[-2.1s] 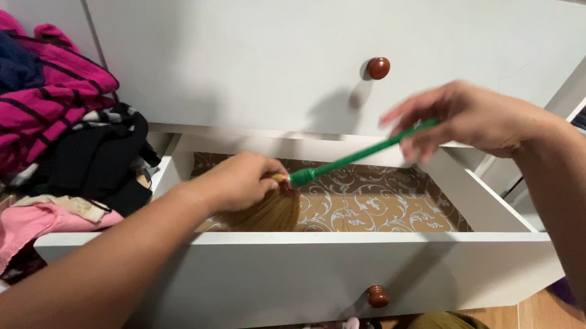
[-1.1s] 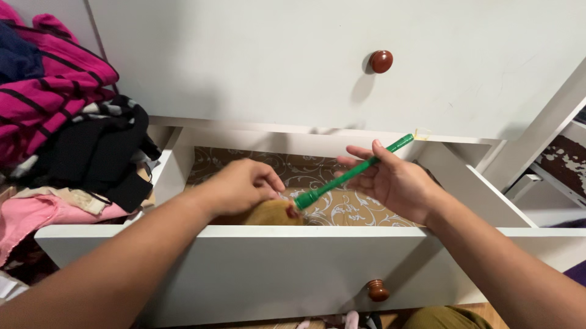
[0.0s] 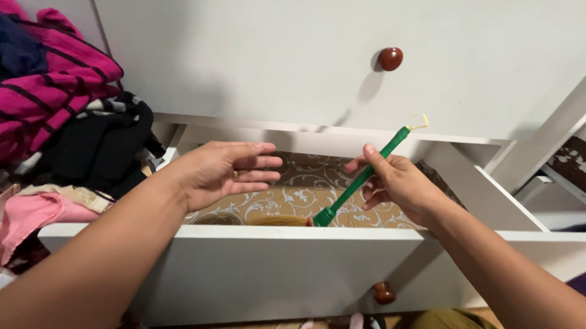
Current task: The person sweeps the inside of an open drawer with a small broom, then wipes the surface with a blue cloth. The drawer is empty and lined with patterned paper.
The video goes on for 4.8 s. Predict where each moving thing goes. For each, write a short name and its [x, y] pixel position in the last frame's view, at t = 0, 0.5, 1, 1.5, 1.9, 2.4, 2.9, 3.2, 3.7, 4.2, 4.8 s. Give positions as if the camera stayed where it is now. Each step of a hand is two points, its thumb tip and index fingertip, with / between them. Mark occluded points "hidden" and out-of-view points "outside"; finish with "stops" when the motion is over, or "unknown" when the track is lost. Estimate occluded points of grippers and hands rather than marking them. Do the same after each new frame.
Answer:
small straw broom with green handle: [324, 218] [291, 157] [242, 194] [227, 192] [284, 169] [321, 182] [343, 197] [275, 167] [265, 149] [321, 170] [341, 185]
left hand: [262, 145]/[271, 151] [201, 176]/[210, 179] [195, 176]/[198, 170] [190, 182]/[196, 175] [187, 177]/[191, 171] [180, 184]/[189, 179] [194, 195]/[199, 189] [211, 249]/[210, 246] [215, 251]/[204, 254] [214, 246]/[200, 247] [281, 218]/[267, 223]
right hand: [366, 147]/[348, 172] [332, 114]/[329, 122] [248, 163]/[249, 170] [251, 151]/[249, 157] [297, 118]/[297, 126] [322, 141]/[326, 148] [337, 168]/[346, 171] [310, 125]/[306, 133] [293, 115]/[293, 121] [332, 157]/[335, 159] [351, 168]/[350, 171]

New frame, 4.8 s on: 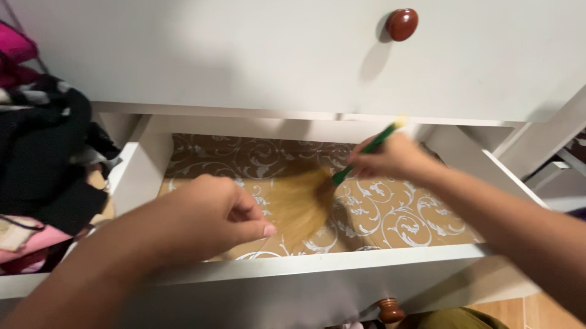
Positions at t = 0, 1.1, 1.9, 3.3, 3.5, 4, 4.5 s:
small straw broom with green handle: [340, 177] [385, 210] [403, 172] [415, 193] [430, 169] [464, 191] [449, 199]
left hand: [273, 234]/[255, 237] [271, 239]/[251, 254] [324, 234]/[298, 251] [325, 232]/[301, 251] [326, 248]/[295, 247] [301, 235]/[277, 227] [290, 236]/[259, 236]
right hand: [351, 158]/[349, 160] [409, 177]/[399, 178] [464, 135]/[444, 137] [458, 155]/[446, 154] [469, 136]/[464, 137] [462, 161]/[471, 165] [455, 166]/[461, 170]

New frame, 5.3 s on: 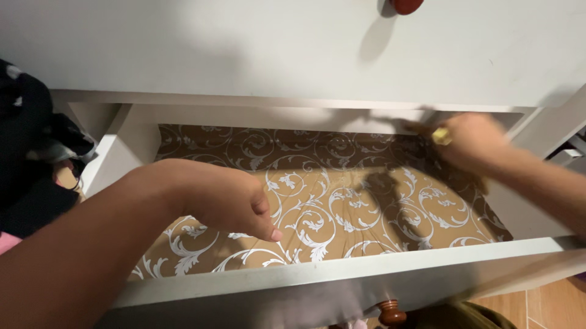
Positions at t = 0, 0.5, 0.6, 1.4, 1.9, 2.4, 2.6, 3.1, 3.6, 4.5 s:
small straw broom with green handle: [438, 146] [434, 125] [439, 147] [423, 122] [377, 124] [340, 127] [355, 149] [330, 147] [356, 139] [403, 188]
left hand: [278, 241]/[237, 239] [279, 241]/[238, 242] [279, 239]/[242, 241] [279, 240]/[237, 237] [277, 240]/[238, 237] [276, 239]/[239, 239] [275, 240]/[240, 237] [275, 237]/[245, 235] [271, 235]/[242, 236] [266, 244]/[245, 235]
right hand: [437, 143]/[448, 145] [458, 144]/[452, 137] [456, 156]/[450, 149] [462, 112]/[453, 112] [412, 115]/[405, 114] [380, 131]/[368, 124] [372, 147]/[366, 142] [370, 138]/[356, 134] [413, 125]/[398, 125] [428, 138]/[418, 145]

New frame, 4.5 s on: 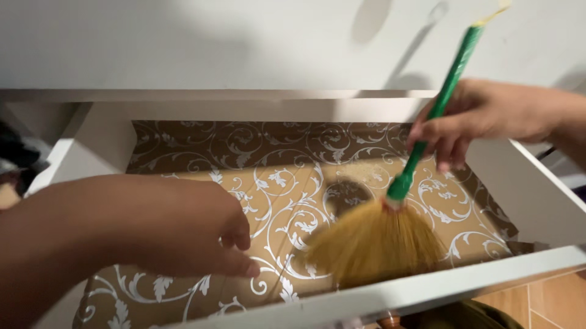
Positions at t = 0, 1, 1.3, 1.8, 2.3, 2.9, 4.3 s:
small straw broom with green handle: [399, 187] [335, 188] [251, 204] [361, 219] [421, 200] [475, 186] [357, 172]
left hand: [246, 271]/[223, 258] [141, 147]/[184, 156] [148, 133]/[191, 135] [180, 186]/[221, 193] [175, 197]/[208, 206] [172, 196]/[207, 209] [215, 214]/[203, 222]
right hand: [426, 131]/[414, 139] [354, 133]/[351, 142] [305, 134]/[298, 156] [388, 150]/[388, 162] [437, 136]/[436, 146] [476, 137]/[482, 140] [410, 126]/[397, 137]

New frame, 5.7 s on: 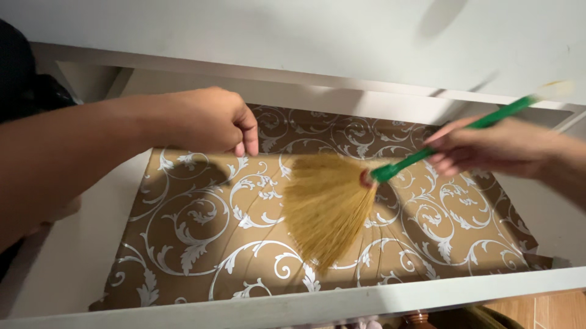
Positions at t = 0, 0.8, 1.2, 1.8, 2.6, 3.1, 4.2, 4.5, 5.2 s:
small straw broom with green handle: [385, 173] [306, 164] [300, 190] [402, 189] [423, 146] [415, 140] [399, 151] [465, 120] [440, 158]
left hand: [234, 141]/[245, 156] [239, 115]/[248, 130] [240, 118]/[247, 134] [242, 123]/[249, 138] [247, 131]/[255, 147] [241, 131]/[248, 147] [243, 135]/[249, 152] [244, 136]/[250, 151] [248, 146]/[254, 162]
right hand: [439, 137]/[427, 150] [368, 117]/[349, 132] [339, 147]/[330, 158] [441, 147]/[439, 155] [503, 102]/[479, 114] [495, 107]/[475, 117] [441, 124]/[431, 132] [564, 101]/[538, 109] [491, 159]/[476, 154]

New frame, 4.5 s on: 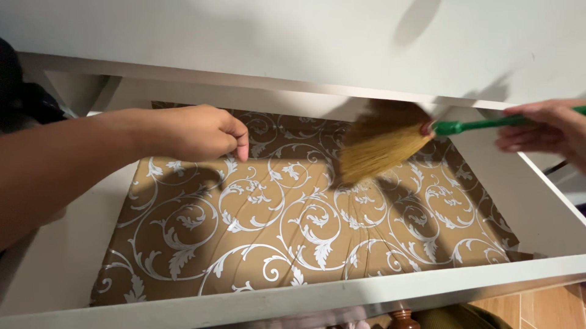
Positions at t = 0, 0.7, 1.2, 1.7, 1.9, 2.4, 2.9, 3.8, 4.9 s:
small straw broom with green handle: [446, 128] [422, 166] [417, 181] [456, 162] [417, 190] [412, 193] [449, 194] [419, 168] [417, 175]
left hand: [231, 147]/[237, 163] [234, 157]/[241, 173] [323, 172]/[319, 172] [306, 150]/[304, 159] [296, 135]/[301, 154] [287, 140]/[291, 156] [288, 183]/[280, 181] stops
right hand: [535, 110]/[513, 118] [469, 166]/[456, 162] [437, 176]/[433, 171] [475, 155]/[472, 155] [458, 179]/[450, 174] [428, 152]/[430, 165] [472, 146]/[473, 159] [463, 119]/[456, 126] [457, 128]/[451, 133]

